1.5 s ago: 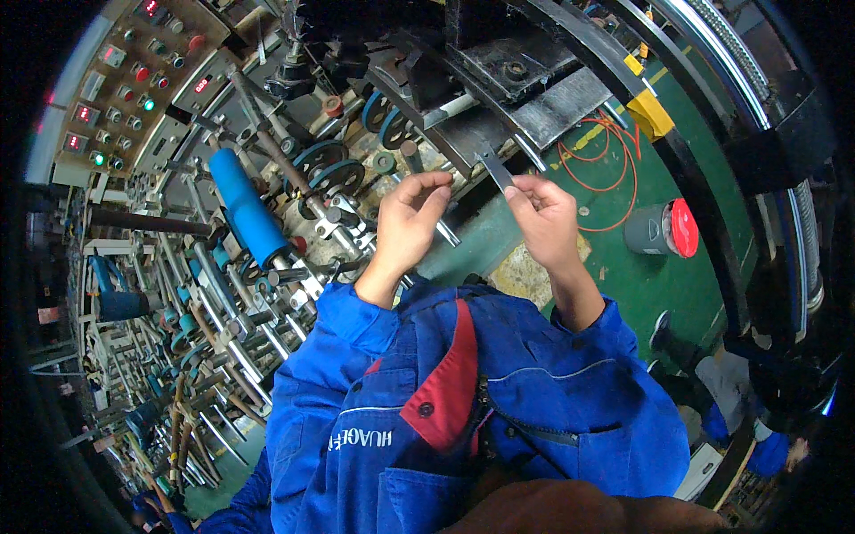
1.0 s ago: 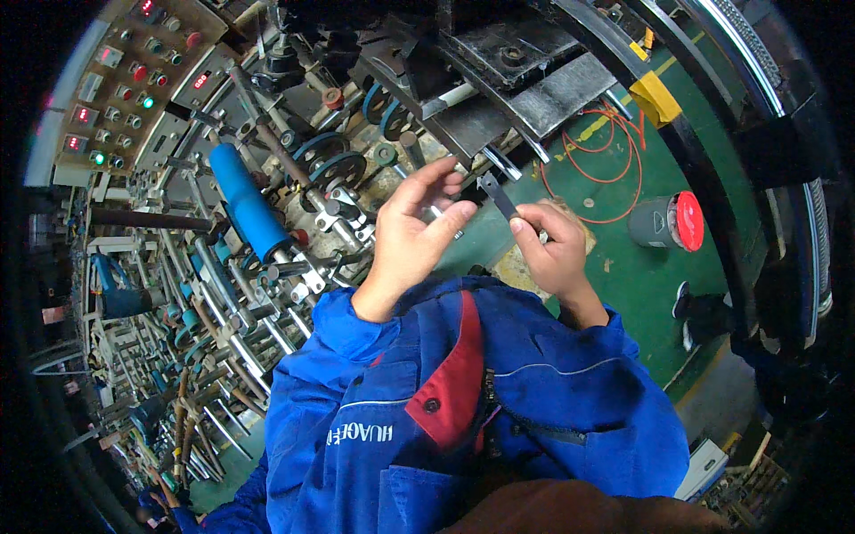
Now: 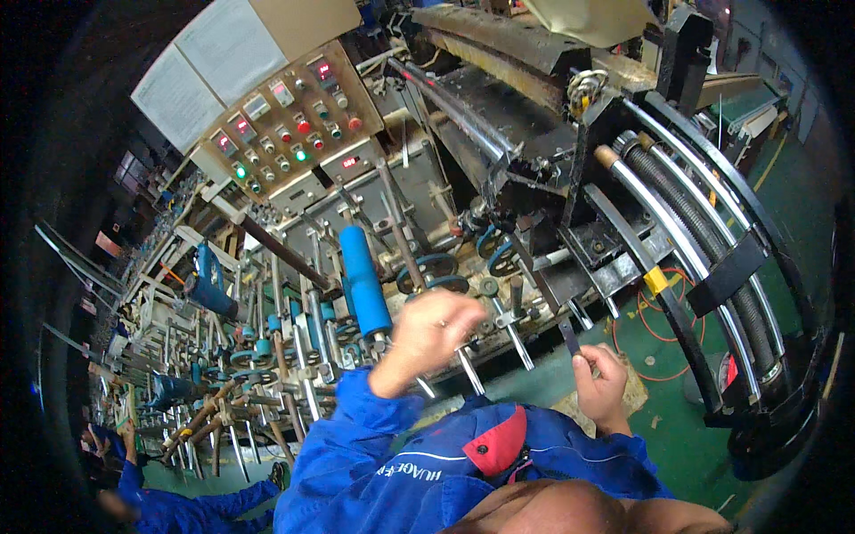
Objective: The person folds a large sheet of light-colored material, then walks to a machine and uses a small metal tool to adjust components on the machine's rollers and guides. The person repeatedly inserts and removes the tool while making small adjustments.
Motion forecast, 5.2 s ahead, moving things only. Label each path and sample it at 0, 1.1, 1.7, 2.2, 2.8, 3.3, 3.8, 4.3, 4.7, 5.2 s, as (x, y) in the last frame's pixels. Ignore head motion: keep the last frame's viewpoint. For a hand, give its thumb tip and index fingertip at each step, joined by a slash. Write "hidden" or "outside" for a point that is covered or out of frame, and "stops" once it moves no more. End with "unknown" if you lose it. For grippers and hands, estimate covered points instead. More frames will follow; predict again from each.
flat metal blade: (570, 339) (564, 358) stops
left hand: (474, 321)/(479, 305) (427, 77)/(439, 80) (428, 80)/(437, 82) (433, 75)/(443, 81) (431, 75)/(439, 78) (433, 76)/(442, 79) (434, 76)/(440, 79) (429, 73)/(436, 76) (428, 70)/(434, 66) (432, 73)/(433, 66)
right hand: (578, 359)/(579, 352) (561, 375)/(565, 372) (563, 378)/(566, 374) stops

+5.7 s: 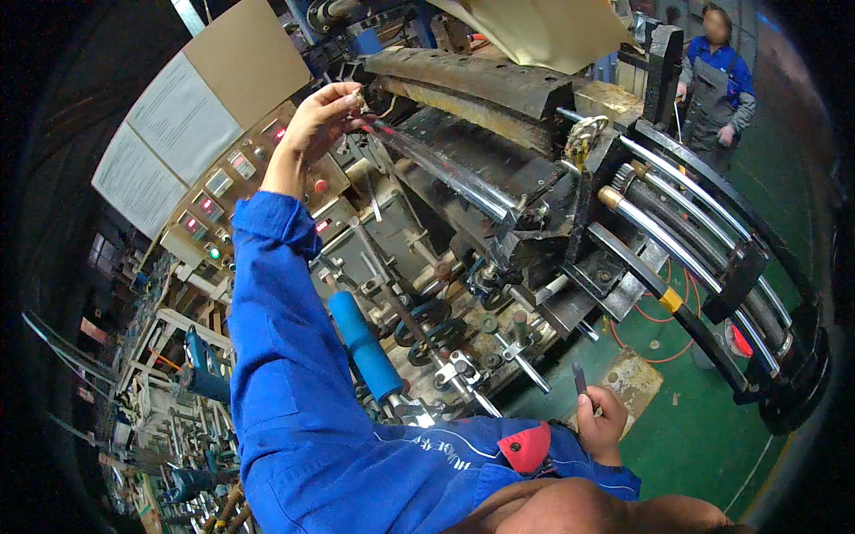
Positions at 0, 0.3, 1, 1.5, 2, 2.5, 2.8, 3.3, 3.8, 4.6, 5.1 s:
flat metal blade: (580, 380) (563, 378) (604, 372) (612, 367) (611, 384) (589, 385) (579, 387) (589, 378) (539, 370) (448, 263) (427, 153)
left hand: (355, 97)/(363, 90) (324, 185)/(346, 189) (576, 317)/(564, 301) (573, 325)/(549, 297) (562, 335)/(540, 311) (527, 375)/(532, 379) (452, 342)/(462, 344) (389, 122)/(395, 134) (402, 118)/(406, 137) (396, 118)/(409, 129) (368, 115)/(380, 102)
right hand: (582, 397)/(584, 393) (570, 395)/(571, 389) (609, 393)/(609, 386) (618, 389)/(617, 383) (619, 400)/(619, 395) (599, 401)/(600, 396) (591, 401)/(591, 396) (596, 398)/(596, 393) (552, 391)/(553, 382) (452, 282)/(450, 280) (416, 173)/(417, 170)

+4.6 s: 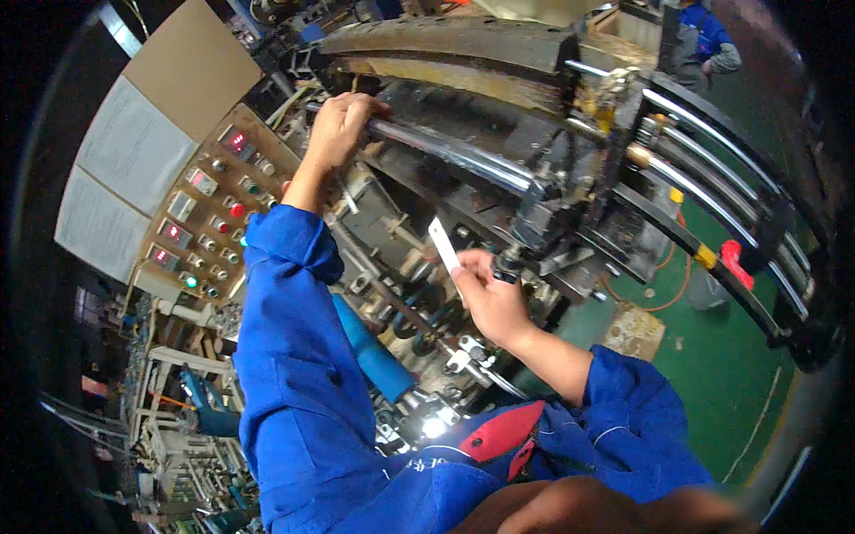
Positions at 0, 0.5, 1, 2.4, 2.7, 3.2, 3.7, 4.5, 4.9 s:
flat metal blade: (444, 247) (400, 132) (382, 107) (385, 111) (382, 113) hidden hidden hidden hidden
left hand: (362, 98)/(377, 109) (330, 100)/(341, 86) (331, 104)/(338, 86) (340, 105)/(350, 90) (367, 110)/(375, 83) (340, 107)/(344, 100) (338, 96)/(340, 90) (367, 104)/(366, 98) (361, 102)/(359, 92)
right hand: (452, 266)/(449, 265) (392, 154)/(392, 152) (372, 124)/(371, 117) (391, 137)/(392, 120) (384, 134)/(385, 117) (365, 126)/(363, 113) (357, 119)/(358, 106) (390, 129)/(391, 115) (365, 142)/(372, 120)

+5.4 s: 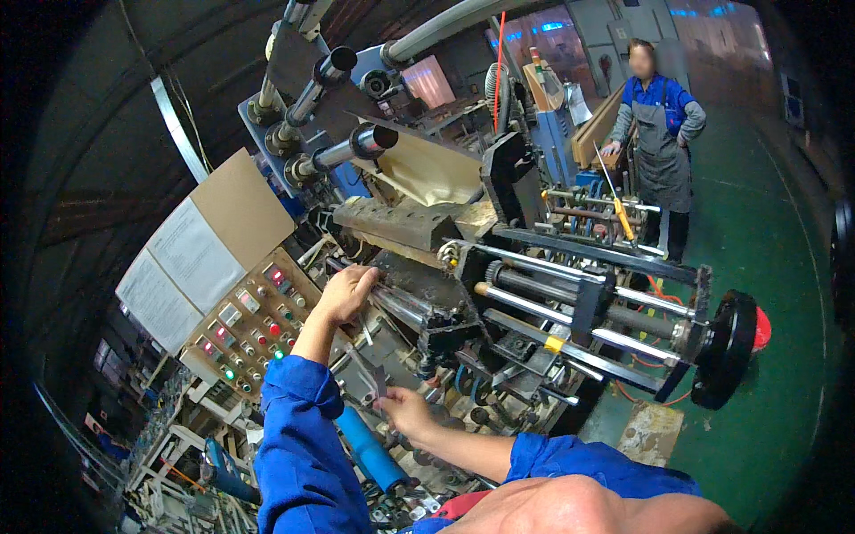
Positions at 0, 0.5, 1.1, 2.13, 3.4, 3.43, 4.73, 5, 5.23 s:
flat metal blade: (379, 384) (429, 407) (455, 408) (472, 418) (476, 429) (476, 428) (587, 370) (585, 374) (584, 377)
left hand: (374, 271)/(377, 278) (370, 267)/(369, 276) (403, 311)/(400, 284) (405, 291)/(394, 270) (422, 315)/(402, 286) (423, 319)/(405, 290) (413, 320)/(399, 301) (415, 322)/(400, 303) (418, 326)/(400, 306)
right hand: (378, 399)/(377, 397) (429, 427)/(424, 425) (451, 422)/(446, 422) (466, 429)/(464, 426) (471, 443)/(472, 440) (473, 442)/(474, 439) (583, 385)/(582, 378) stops

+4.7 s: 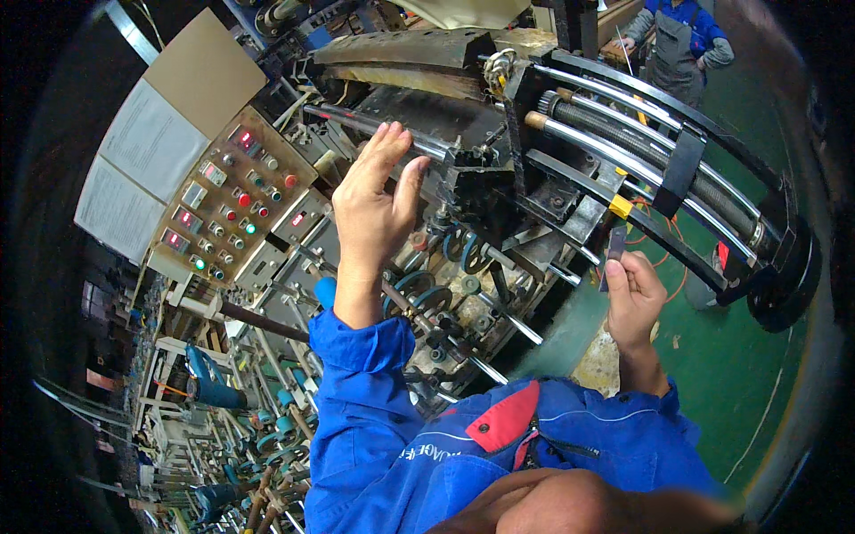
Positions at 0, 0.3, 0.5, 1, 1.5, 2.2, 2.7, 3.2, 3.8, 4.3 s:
flat metal blade: (615, 250) (611, 253) (610, 256) (606, 264) (606, 264) (617, 267) (617, 265) (623, 279) (620, 281) (624, 294)
left hand: (421, 162)/(404, 138) (424, 164)/(405, 141) (427, 170)/(405, 145) (425, 171)/(406, 149) (422, 166)/(406, 138) (429, 149)/(388, 115) (419, 148)/(412, 129) (425, 139)/(413, 150) (411, 173)/(404, 146) (365, 143)/(365, 121)
right hand: (609, 265)/(608, 257) (606, 266)/(605, 258) (603, 268)/(604, 263) (600, 277)/(600, 272) (598, 278)/(598, 273) (609, 277)/(609, 271) (609, 273)/(610, 269) (618, 284)/(619, 284) (616, 283)/(617, 273) (627, 291)/(628, 280)

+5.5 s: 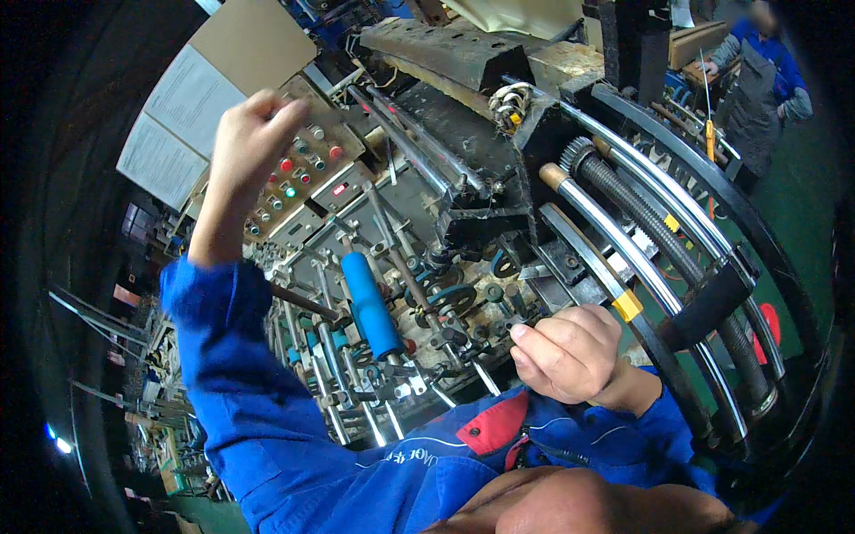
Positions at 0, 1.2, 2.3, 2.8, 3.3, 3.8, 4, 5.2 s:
flat metal blade: (305, 93) hidden (379, 107) (429, 117) hidden hidden hidden (442, 113)
left hand: (302, 105)/(293, 123) (362, 91)/(346, 99) (365, 98)/(353, 115) (415, 111)/(404, 110) (412, 116)/(414, 110) (419, 117)/(420, 115) (418, 121)/(419, 120) (414, 123)/(416, 116)

